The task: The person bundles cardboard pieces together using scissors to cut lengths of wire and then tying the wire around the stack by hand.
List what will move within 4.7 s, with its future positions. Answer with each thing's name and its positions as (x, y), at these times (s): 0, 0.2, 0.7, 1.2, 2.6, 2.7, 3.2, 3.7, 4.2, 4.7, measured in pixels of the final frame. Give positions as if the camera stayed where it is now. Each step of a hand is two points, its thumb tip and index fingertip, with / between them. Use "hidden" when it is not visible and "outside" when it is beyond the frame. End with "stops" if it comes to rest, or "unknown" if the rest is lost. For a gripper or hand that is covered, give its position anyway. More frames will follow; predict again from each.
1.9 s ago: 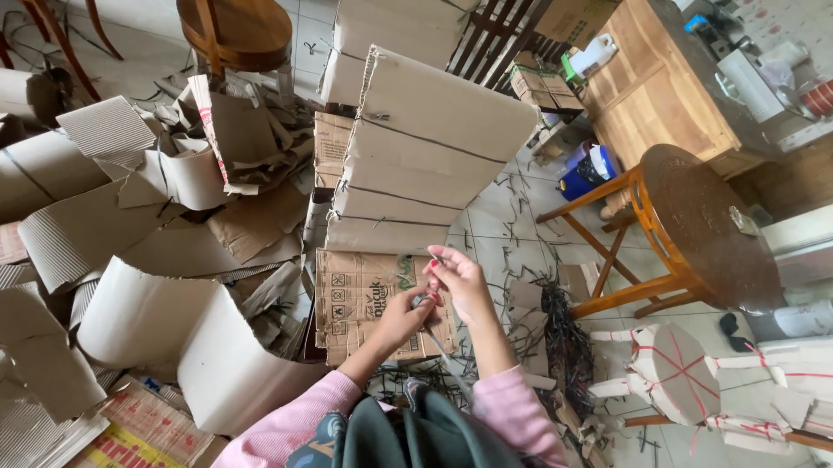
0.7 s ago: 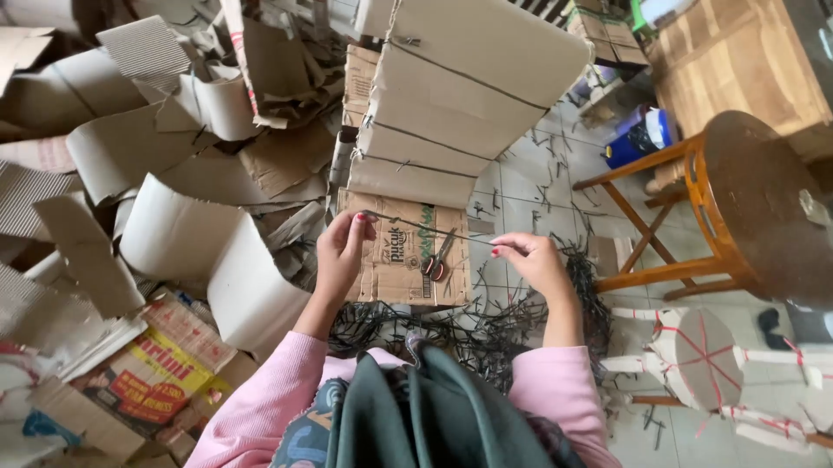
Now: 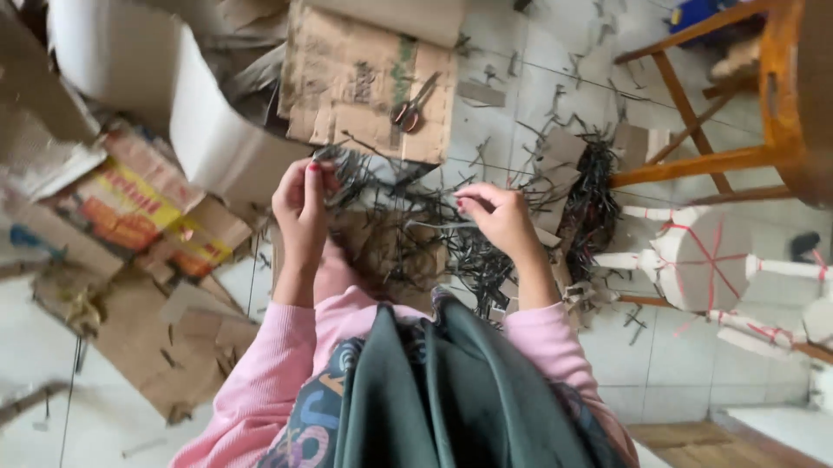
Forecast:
length of dark plastic string: (397, 175) (380, 195) (450, 166) (409, 175) (300, 196) (323, 224) (332, 236) (302, 277) (293, 264) (308, 248)
tangle of dark string scraps: (449, 241) (449, 241) (449, 241) (449, 241) (449, 241) (449, 241) (449, 241) (449, 241) (367, 171) (420, 204)
left hand: (312, 167)/(333, 170) (297, 197)/(318, 198) (378, 203)/(393, 199) (316, 191)/(327, 185) (230, 209)/(233, 202) (271, 219)/(273, 212) (338, 251)/(339, 248) (307, 336)/(305, 335) (309, 286)/(307, 282) (315, 265)/(315, 262)
right hand: (461, 201)/(453, 194) (449, 212)/(441, 207) (502, 202)/(500, 198) (494, 168)/(487, 166) (366, 172)/(362, 167) (371, 179)/(367, 174) (357, 250)/(350, 243) (337, 259)/(311, 230) (332, 195)/(315, 159) (390, 214)/(386, 212)

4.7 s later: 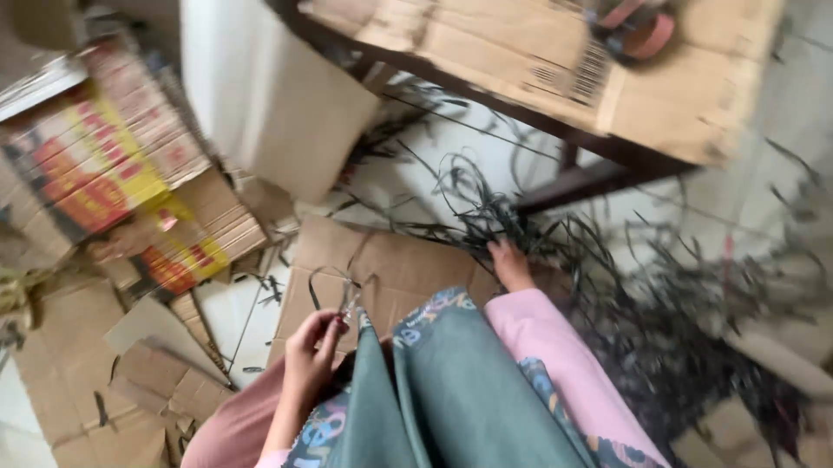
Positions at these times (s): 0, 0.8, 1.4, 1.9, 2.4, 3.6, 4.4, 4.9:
length of dark plastic string: (336, 286) (519, 284) (506, 281) (492, 287) (511, 290) outside (415, 5) hidden
large curved pale cardboard sheet: (267, 97) (267, 97) (267, 97) (267, 97) (267, 97) outside outside outside
tangle of dark string scraps: (560, 247) (786, 359) (749, 331) (725, 333) stops
left hand: (338, 325)/(342, 319) (504, 324)/(506, 322) (489, 327)/(492, 318) (475, 338)/(477, 334) (495, 339)/(500, 331) outside (172, 100)/(180, 88) (199, 106)/(147, 117)
right hand: (498, 252)/(491, 247) (559, 335)/(571, 307) (706, 347)/(739, 350) (568, 304)/(584, 293) (537, 306)/(495, 260) outside outside unknown

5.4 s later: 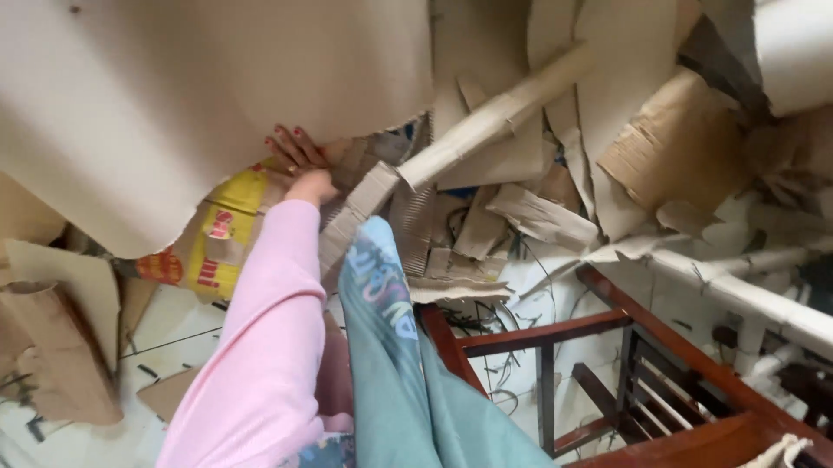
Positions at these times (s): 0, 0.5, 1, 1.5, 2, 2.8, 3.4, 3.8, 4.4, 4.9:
large curved pale cardboard sheet: (195, 91) (257, 155) (241, 338) stops
left hand: (329, 200)/(297, 137) (353, 192)/(317, 142) (346, 213)/(312, 128) (371, 249)/(386, 237) outside outside outside outside outside outside

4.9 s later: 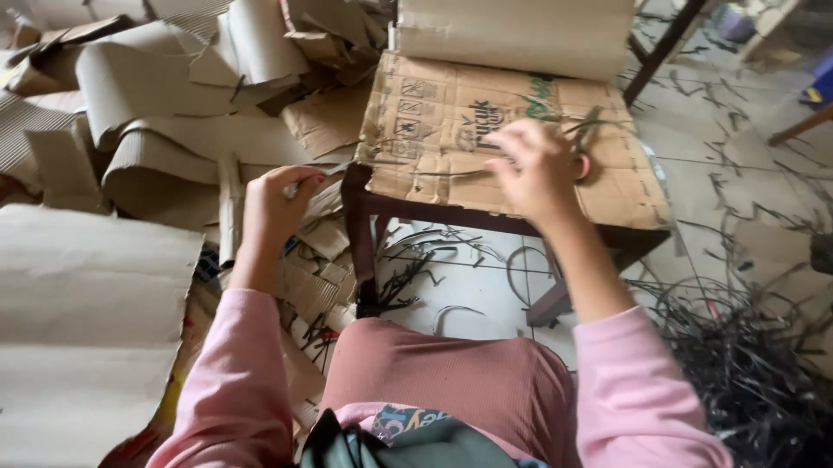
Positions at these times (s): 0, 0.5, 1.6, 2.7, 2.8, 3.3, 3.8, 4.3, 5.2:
length of dark plastic string: (436, 172) (450, 164) (349, 181) (377, 177) (366, 169) (477, 274) (389, 150) (384, 143) (433, 139)
left hand: (321, 178)/(323, 173) (319, 218)/(316, 211) (302, 227)/(312, 224) (337, 227)/(338, 228) (328, 236)/(327, 238) (449, 276)/(450, 269) (475, 258)/(478, 260) (506, 272)/(511, 271) (607, 271)/(612, 260)
right hand: (493, 162)/(488, 142) (352, 170)/(352, 168) (366, 158)/(364, 161) (406, 249)/(405, 251) (419, 254)/(419, 256) (518, 272)/(512, 270) (495, 314)/(493, 311) (604, 326)/(602, 318) (611, 273)/(606, 274)

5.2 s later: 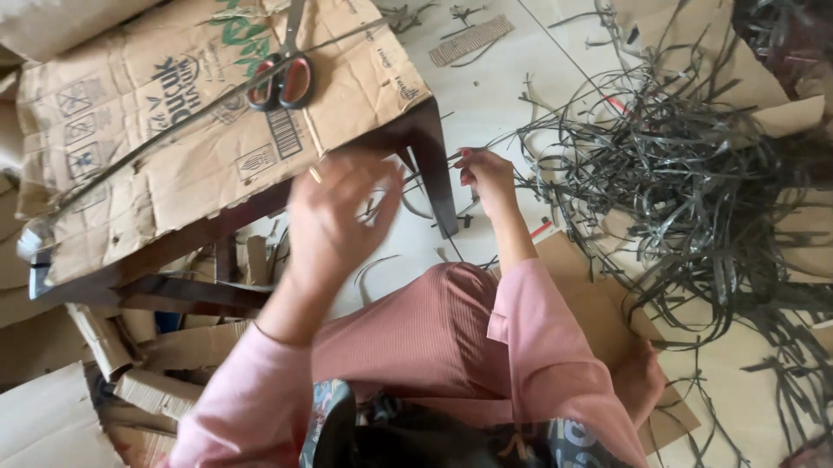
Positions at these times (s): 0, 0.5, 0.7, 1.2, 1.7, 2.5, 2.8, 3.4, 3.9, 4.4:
length of dark plastic string: (156, 140) (149, 156) (146, 163) (11, 52) outside outside outside outside outside (31, 57)
brown Teh Pucuk printed cardboard: (215, 117) (215, 117) (215, 117) (215, 117) (215, 117) (125, 111) (119, 151) outside stops
left hand: (393, 186)/(388, 171) (254, 118)/(262, 119) (250, 113)/(256, 110) (21, 105)/(19, 103) outside (57, 37)/(69, 35) (54, 19)/(67, 18) (17, 31)/(30, 30) (9, 18)/(3, 13) (9, 70)/(18, 65)
right hand: (463, 151)/(459, 156) (473, 136)/(467, 137) (485, 91)/(479, 91) outside outside (188, 7)/outside (197, 7)/(204, 4) outside outside (19, 28)/(26, 34)

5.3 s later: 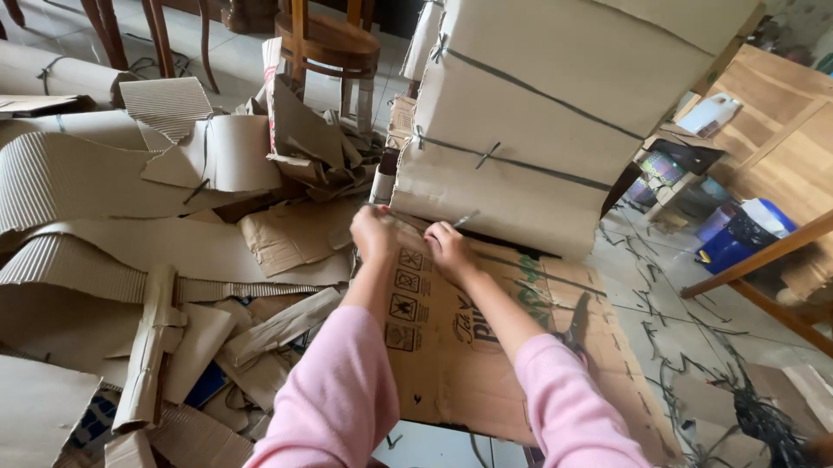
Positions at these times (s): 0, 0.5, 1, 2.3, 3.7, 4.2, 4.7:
length of dark plastic string: (423, 226) (407, 222) (388, 214) (383, 215) (391, 205) stops
left hand: (384, 211)/(384, 212) (355, 203)/(367, 205) (363, 199)/(372, 204) (343, 196)/(352, 193) (380, 189)/(386, 200) (382, 193)/(385, 204) (385, 195)/(387, 203)
right hand: (423, 233)/(425, 236) (435, 228)/(434, 230) (392, 215)/(389, 213) (402, 217)/(403, 219) (404, 217)/(403, 209) (404, 207)/(405, 204) (412, 205)/(415, 202)

